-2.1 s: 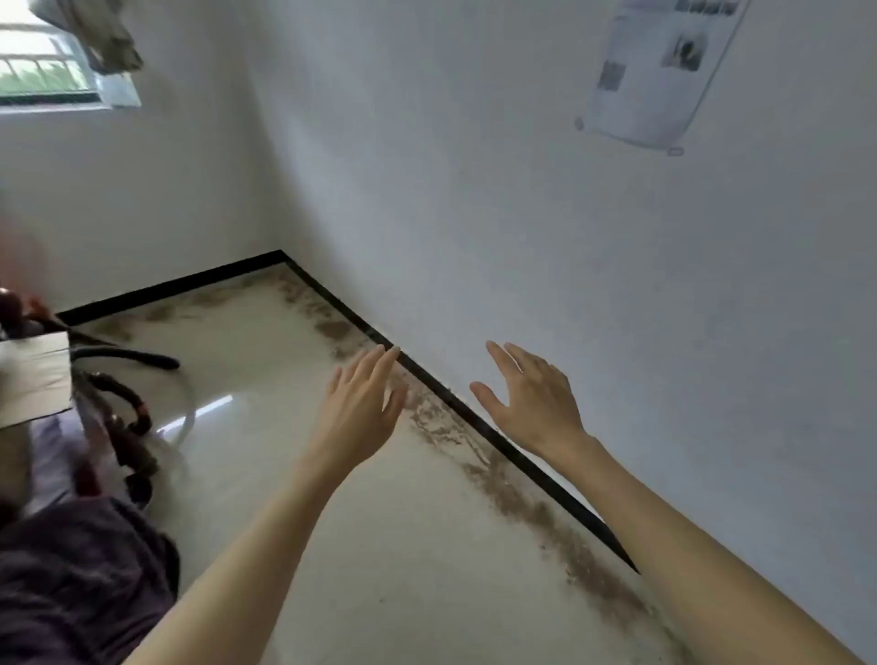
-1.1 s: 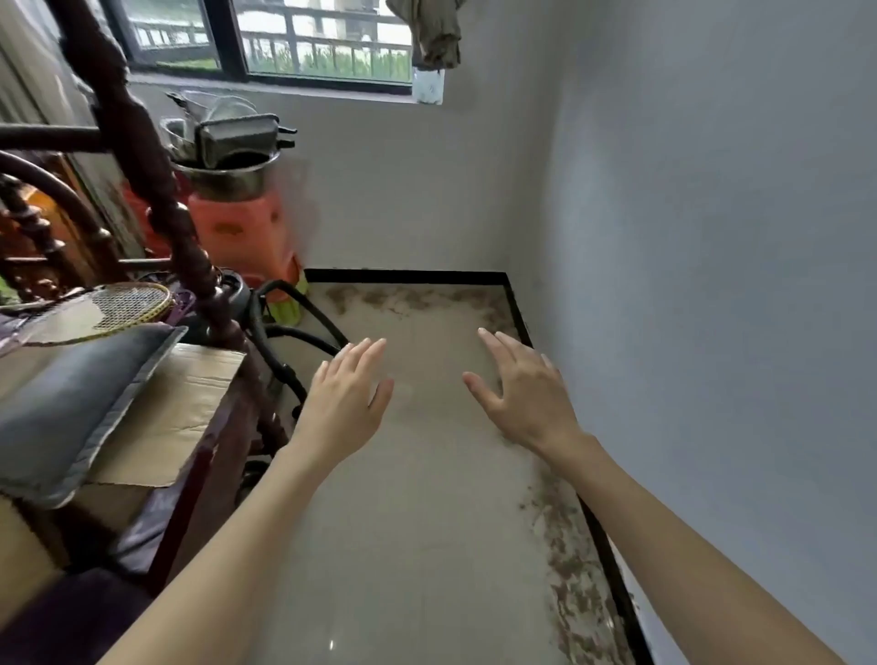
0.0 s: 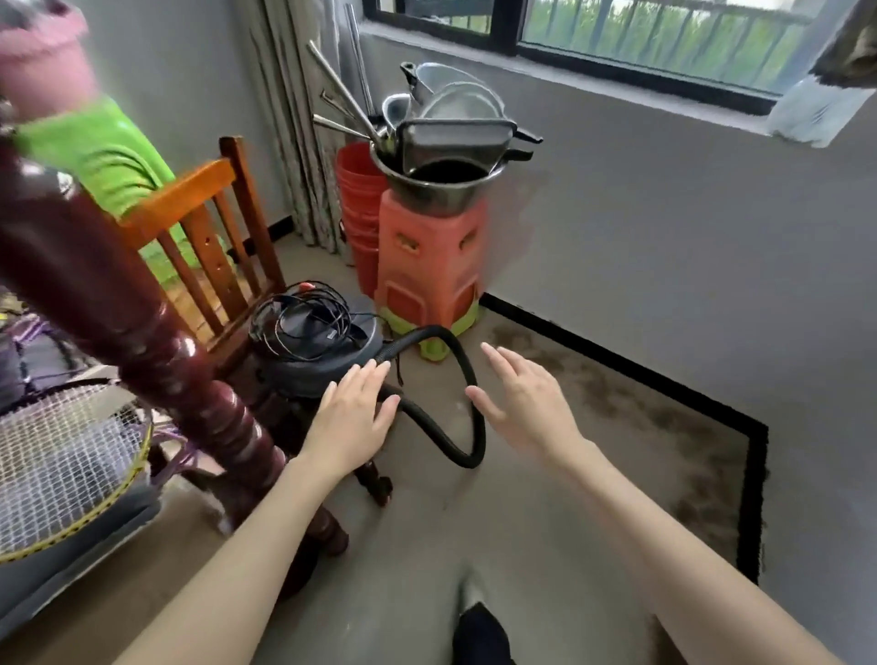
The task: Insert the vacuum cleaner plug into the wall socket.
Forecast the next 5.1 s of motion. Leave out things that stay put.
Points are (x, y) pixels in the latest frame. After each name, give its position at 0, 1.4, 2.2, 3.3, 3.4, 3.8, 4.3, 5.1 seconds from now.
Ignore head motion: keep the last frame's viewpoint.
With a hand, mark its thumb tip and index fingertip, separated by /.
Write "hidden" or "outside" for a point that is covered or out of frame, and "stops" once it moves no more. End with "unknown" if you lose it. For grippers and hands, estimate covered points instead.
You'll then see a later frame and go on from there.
grey canister vacuum cleaner: (315, 359) (315, 310) (347, 321) (381, 354) (383, 358) (392, 379) (408, 407) (396, 405)
black power cord with plug: (308, 322) (308, 322) (308, 322) (308, 322) (308, 322) (308, 322) (308, 322) (376, 446)
left hand: (393, 393)/(384, 357) (327, 310)/(298, 310) (355, 337)/(326, 332) (388, 389)/(361, 376) (389, 395)/(363, 379) (397, 420)/(373, 399) (409, 445)/(386, 418) (412, 479)/(396, 476)
right hand: (468, 385)/(484, 340) (351, 319)/(349, 311) (384, 356)/(379, 334) (419, 421)/(417, 388) (420, 425)/(419, 392) (425, 454)/(430, 417) (437, 491)/(442, 451) (426, 454)/(426, 451)

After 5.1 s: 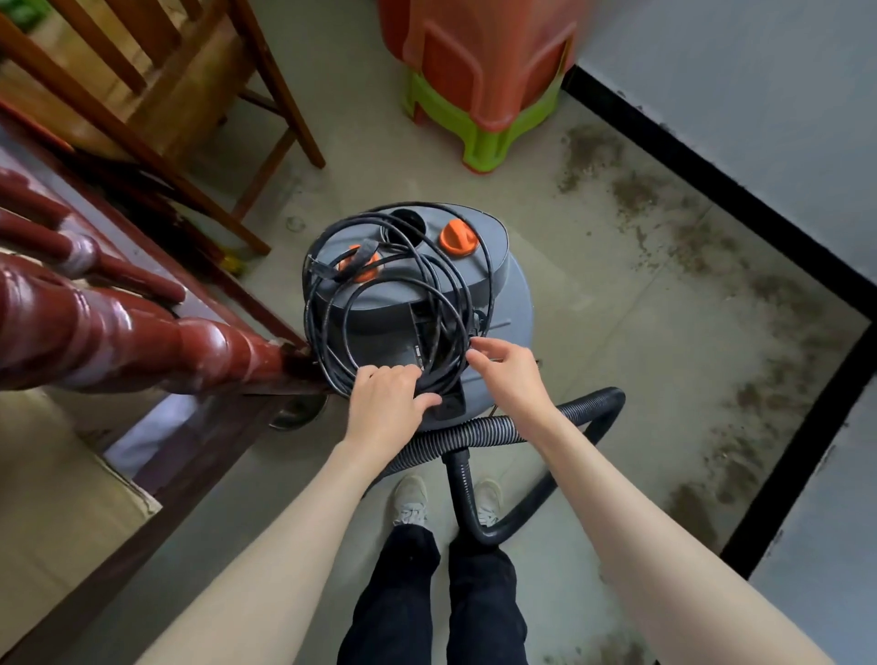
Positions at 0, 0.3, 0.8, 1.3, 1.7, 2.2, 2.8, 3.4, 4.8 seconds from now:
black power cord with plug: (395, 302) (382, 293) (387, 286) (414, 253) (416, 258) (415, 270) (408, 300) (401, 276) (419, 355)
left hand: (443, 383)/(419, 368) (423, 362)/(401, 354) (418, 326)/(416, 328) (361, 231)/(379, 253) (376, 250)/(392, 264) (371, 284)/(389, 316) (361, 246)/(372, 265) (332, 54)/(380, 106) (388, 257)/(403, 256)
right hand: (469, 348)/(468, 338) (458, 340)/(454, 340) (463, 310)/(460, 323) (529, 239)/(509, 235) (538, 212)/(516, 213) (487, 295)/(478, 305) (544, 255)/(522, 274) (521, 229)/(499, 225) (578, 278)/(560, 275)

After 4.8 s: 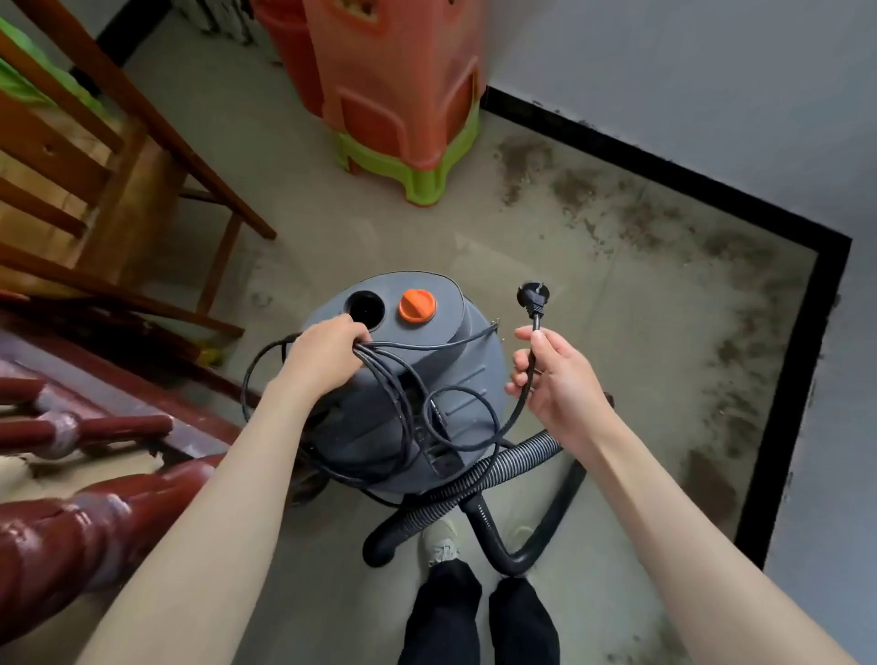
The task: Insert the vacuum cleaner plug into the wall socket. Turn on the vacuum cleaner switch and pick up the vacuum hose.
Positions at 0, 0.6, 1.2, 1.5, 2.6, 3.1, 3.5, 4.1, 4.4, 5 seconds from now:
black power cord with plug: (411, 398) (596, 312) outside outside outside (822, 302) (810, 327) (837, 329) (835, 329) (559, 355)
left hand: (355, 345)/(369, 339) (607, 256)/(612, 242) (861, 298)/(853, 277) outside outside outside outside outside outside outside
right hand: (530, 333)/(512, 336) (849, 271)/(825, 267) outside outside outside outside outside outside outside outside

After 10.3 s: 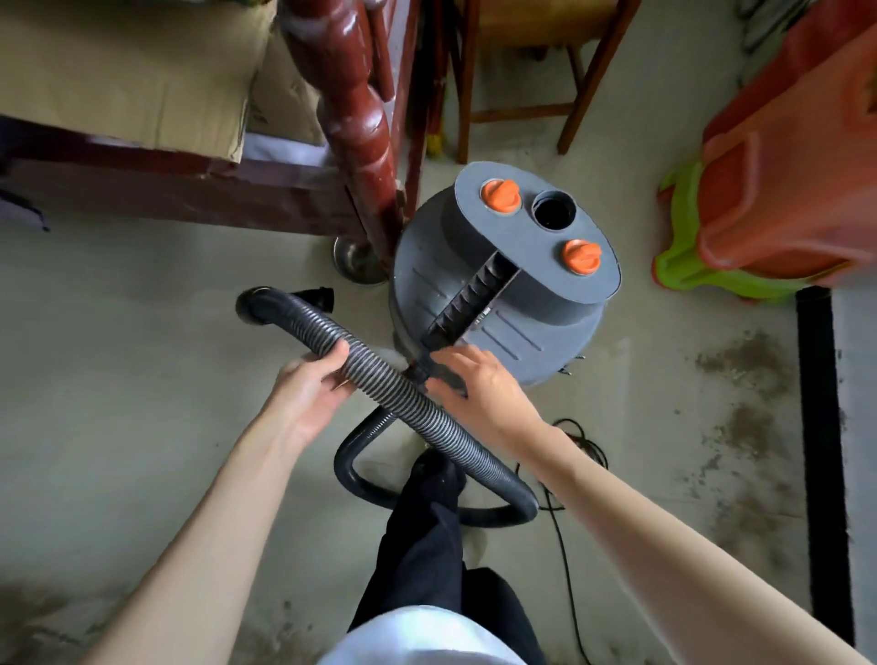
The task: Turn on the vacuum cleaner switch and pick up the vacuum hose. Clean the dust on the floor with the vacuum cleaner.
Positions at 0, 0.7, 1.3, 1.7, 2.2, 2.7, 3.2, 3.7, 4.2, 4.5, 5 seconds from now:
black ribbed vacuum hose with nozzle: (384, 384) (524, 449) (821, 497) outside outside outside (876, 488) (809, 420) (781, 403) (749, 399) (630, 395)
left hand: (349, 347)/(352, 348) (620, 613)/(591, 547) outside outside outside outside outside outside outside outside (711, 357)/(701, 363)
right hand: (426, 379)/(430, 350) (697, 502)/(662, 520) outside outside outside outside outside outside (866, 412)/(860, 404) (813, 412)/(812, 406) (674, 403)/(665, 398)

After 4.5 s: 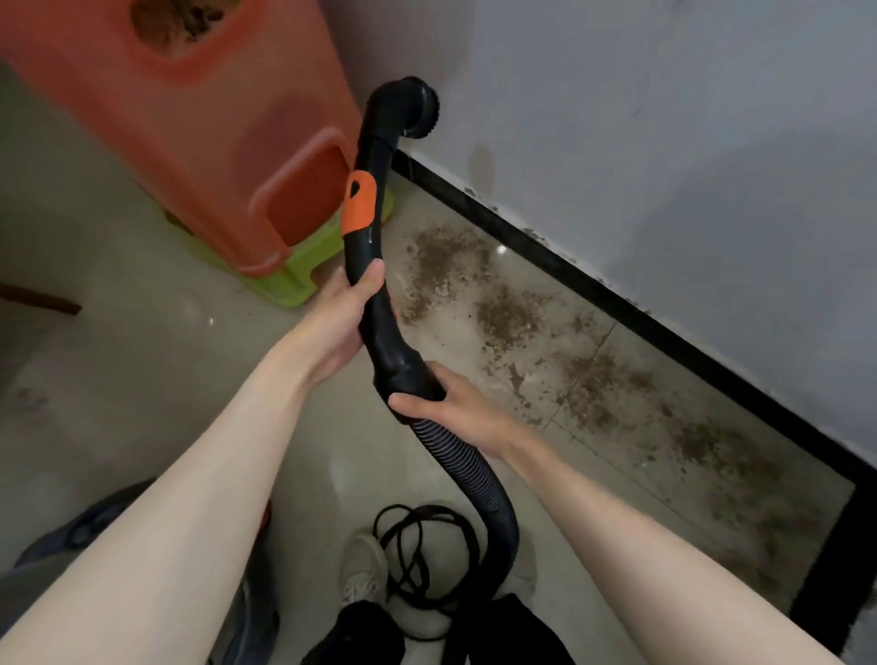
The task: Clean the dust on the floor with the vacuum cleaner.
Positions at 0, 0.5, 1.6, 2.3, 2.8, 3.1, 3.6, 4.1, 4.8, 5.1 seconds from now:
black ribbed vacuum hose with nozzle: (404, 377) (383, 438) (416, 419) (437, 352) (443, 311) (446, 329) (482, 362) (512, 389) (409, 351) (410, 351)
left hand: (386, 262)/(383, 273) (356, 358)/(360, 369) (379, 339)/(384, 351) (404, 277)/(402, 288) (410, 239)/(410, 245) (422, 251)/(425, 260) (463, 286)/(466, 294) (500, 307)/(502, 318) (389, 269)/(388, 276) (394, 262)/(397, 273)
right hand: (388, 400)/(396, 378) (383, 437)/(381, 431) (386, 395)/(397, 398) (412, 327)/(420, 334) (412, 276)/(422, 291) (421, 290)/(430, 302) (458, 323)/(468, 336) (491, 347)/(499, 362) (393, 323)/(399, 338) (396, 319)/(403, 334)

